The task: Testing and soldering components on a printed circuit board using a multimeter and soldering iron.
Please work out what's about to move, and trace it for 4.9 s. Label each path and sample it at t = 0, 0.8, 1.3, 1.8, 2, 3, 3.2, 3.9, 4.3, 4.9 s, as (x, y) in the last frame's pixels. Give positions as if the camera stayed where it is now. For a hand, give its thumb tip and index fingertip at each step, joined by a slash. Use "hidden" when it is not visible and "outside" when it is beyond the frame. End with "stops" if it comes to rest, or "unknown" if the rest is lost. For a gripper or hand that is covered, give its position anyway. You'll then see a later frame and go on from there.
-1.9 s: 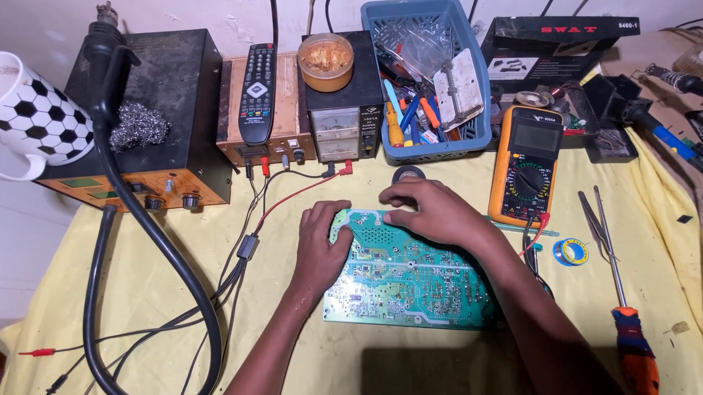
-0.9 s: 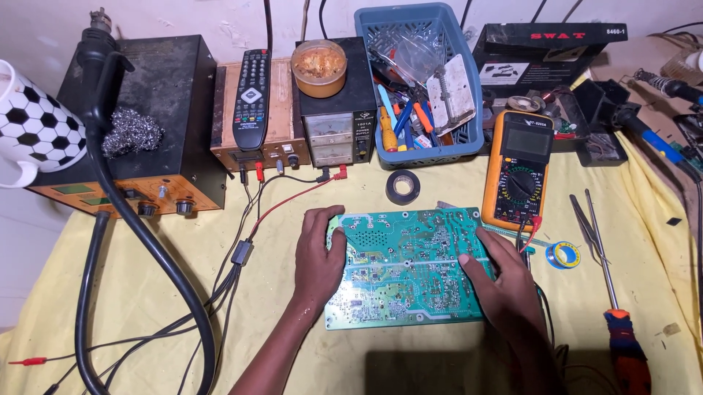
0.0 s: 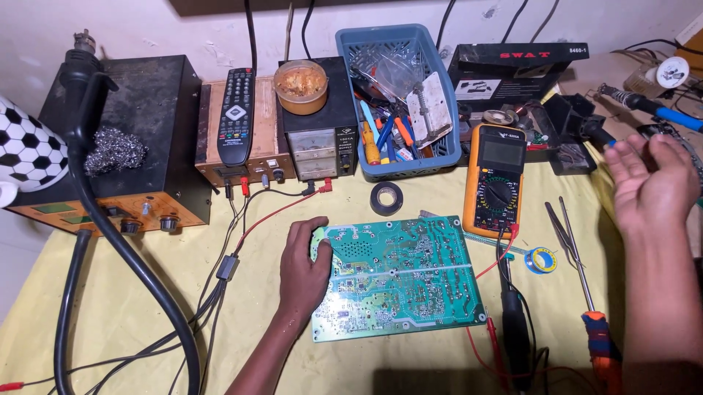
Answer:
blue and yellow solder wire spool: (540, 260) (540, 260) (556, 263) (574, 267) (453, 244) (359, 267) (338, 267) (341, 253) (370, 287) (372, 289)
blue-handled soldering iron: (648, 106) (648, 106) (647, 121) (643, 160) (640, 201) (422, 257) (430, 253) (437, 255) (434, 259) (432, 260)
left hand: (323, 240)/(328, 222) (329, 241)/(327, 217) (559, 278)/(560, 265) (579, 276)/(574, 265) (450, 248)/(461, 244) (378, 260)/(377, 258) (358, 257)/(359, 254) (355, 247)/(357, 244) (389, 279)/(389, 272) (394, 284)/(392, 273)
right hand: (651, 145)/(657, 138) (667, 111)/(643, 112) unknown

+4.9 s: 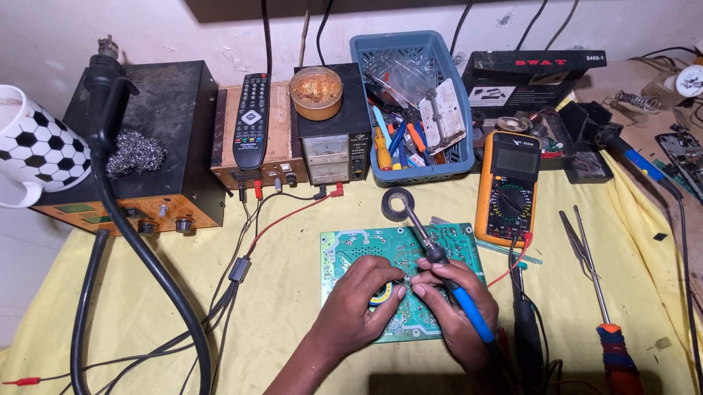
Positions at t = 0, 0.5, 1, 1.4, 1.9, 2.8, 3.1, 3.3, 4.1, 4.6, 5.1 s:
blue and yellow solder wire spool: (381, 294) (359, 275) (350, 255) (351, 252) (353, 251) stops
left hand: (403, 290)/(402, 279) (382, 269)/(381, 266) (363, 250)/(363, 248) (363, 247)/(364, 245) (364, 247)/(365, 245) stops
right hand: (417, 289)/(431, 271) (437, 288)/(434, 259) (450, 269)/(450, 267) (441, 271)/(440, 267) stops

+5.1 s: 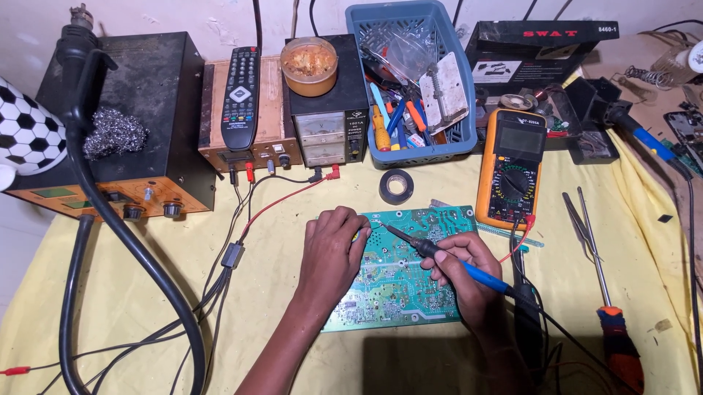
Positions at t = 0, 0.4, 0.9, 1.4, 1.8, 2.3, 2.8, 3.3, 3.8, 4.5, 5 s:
blue and yellow solder wire spool: (356, 236) (356, 236) (357, 236) hidden hidden hidden (360, 235) (339, 229) (315, 222) (305, 226) (332, 227)
left hand: (368, 230)/(368, 229) (368, 229)/(368, 226) (368, 229)/(370, 227) (368, 229)/(370, 227) (369, 229)/(370, 227) (369, 229)/(371, 229) (371, 229)/(373, 227) (372, 228)/(374, 226) (331, 206)/(332, 205) (318, 211)/(320, 214) (344, 219)/(348, 221)
right hand: (440, 255)/(437, 250) (441, 255)/(438, 250) (440, 254)/(437, 251) (440, 255)/(437, 250) (440, 255)/(438, 250) (441, 254)/(438, 251) (440, 255)/(438, 250) (440, 254)/(437, 251) (440, 254)/(437, 251) (449, 250)/(445, 239) (440, 255)/(426, 241)

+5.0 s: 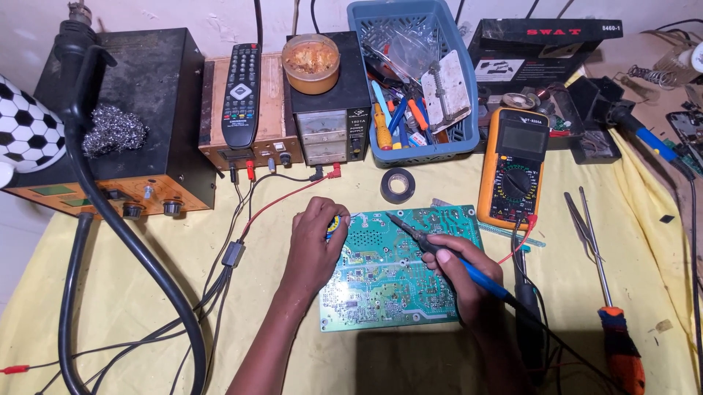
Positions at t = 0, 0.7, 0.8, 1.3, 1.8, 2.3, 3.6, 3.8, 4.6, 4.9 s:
blue and yellow solder wire spool: (333, 226) (333, 227) (333, 227) (333, 224) (334, 223) (333, 224) (333, 226) (331, 228) (386, 275) (367, 269)
blue-handled soldering iron: (444, 252) (443, 257) (442, 257) (442, 257) (448, 255) (447, 253) (453, 250) (460, 246) (453, 254) (450, 254)
left hand: (345, 218)/(349, 220) (345, 216)/(349, 219) (345, 217)/(349, 219) (347, 217)/(350, 219) (346, 216)/(349, 219) (346, 217)/(349, 219) (343, 217)/(347, 217) (345, 219)/(348, 218) (414, 273)/(408, 263) (383, 264)/(395, 261)
right hand: (442, 254)/(428, 241) (444, 254)/(428, 244) (443, 254)/(429, 244) (443, 254)/(428, 244) (449, 255)/(434, 242) (450, 253)/(435, 242) (443, 256)/(440, 234) (452, 264)/(452, 236) (423, 265)/(436, 267) (420, 264)/(431, 270)

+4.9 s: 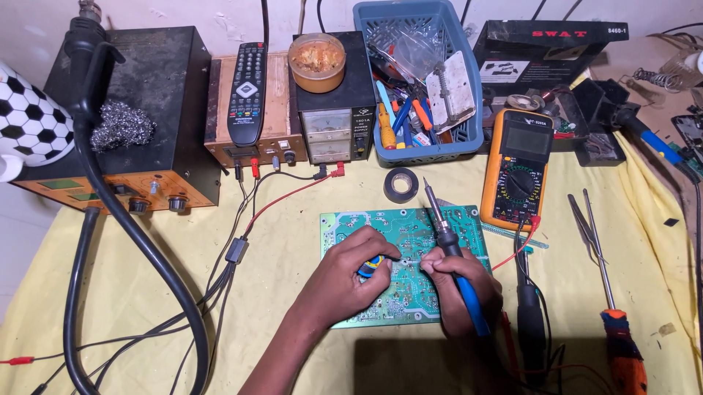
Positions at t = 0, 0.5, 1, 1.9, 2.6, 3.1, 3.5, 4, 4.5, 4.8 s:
blue and yellow solder wire spool: (370, 267) (300, 231) (305, 235) (309, 235) (309, 235) (309, 235) (312, 234) (316, 237) stops
blue-handled soldering iron: (453, 253) (426, 264) (403, 260) stops
left hand: (386, 262)/(398, 260) (327, 224)/(323, 228) (328, 232)/(324, 236) (331, 236)/(328, 238) (329, 235)/(328, 237) (331, 235)/(329, 237) stops
right hand: (423, 263)/(434, 269) (425, 274)/(423, 239) (395, 263)/(397, 253) stops

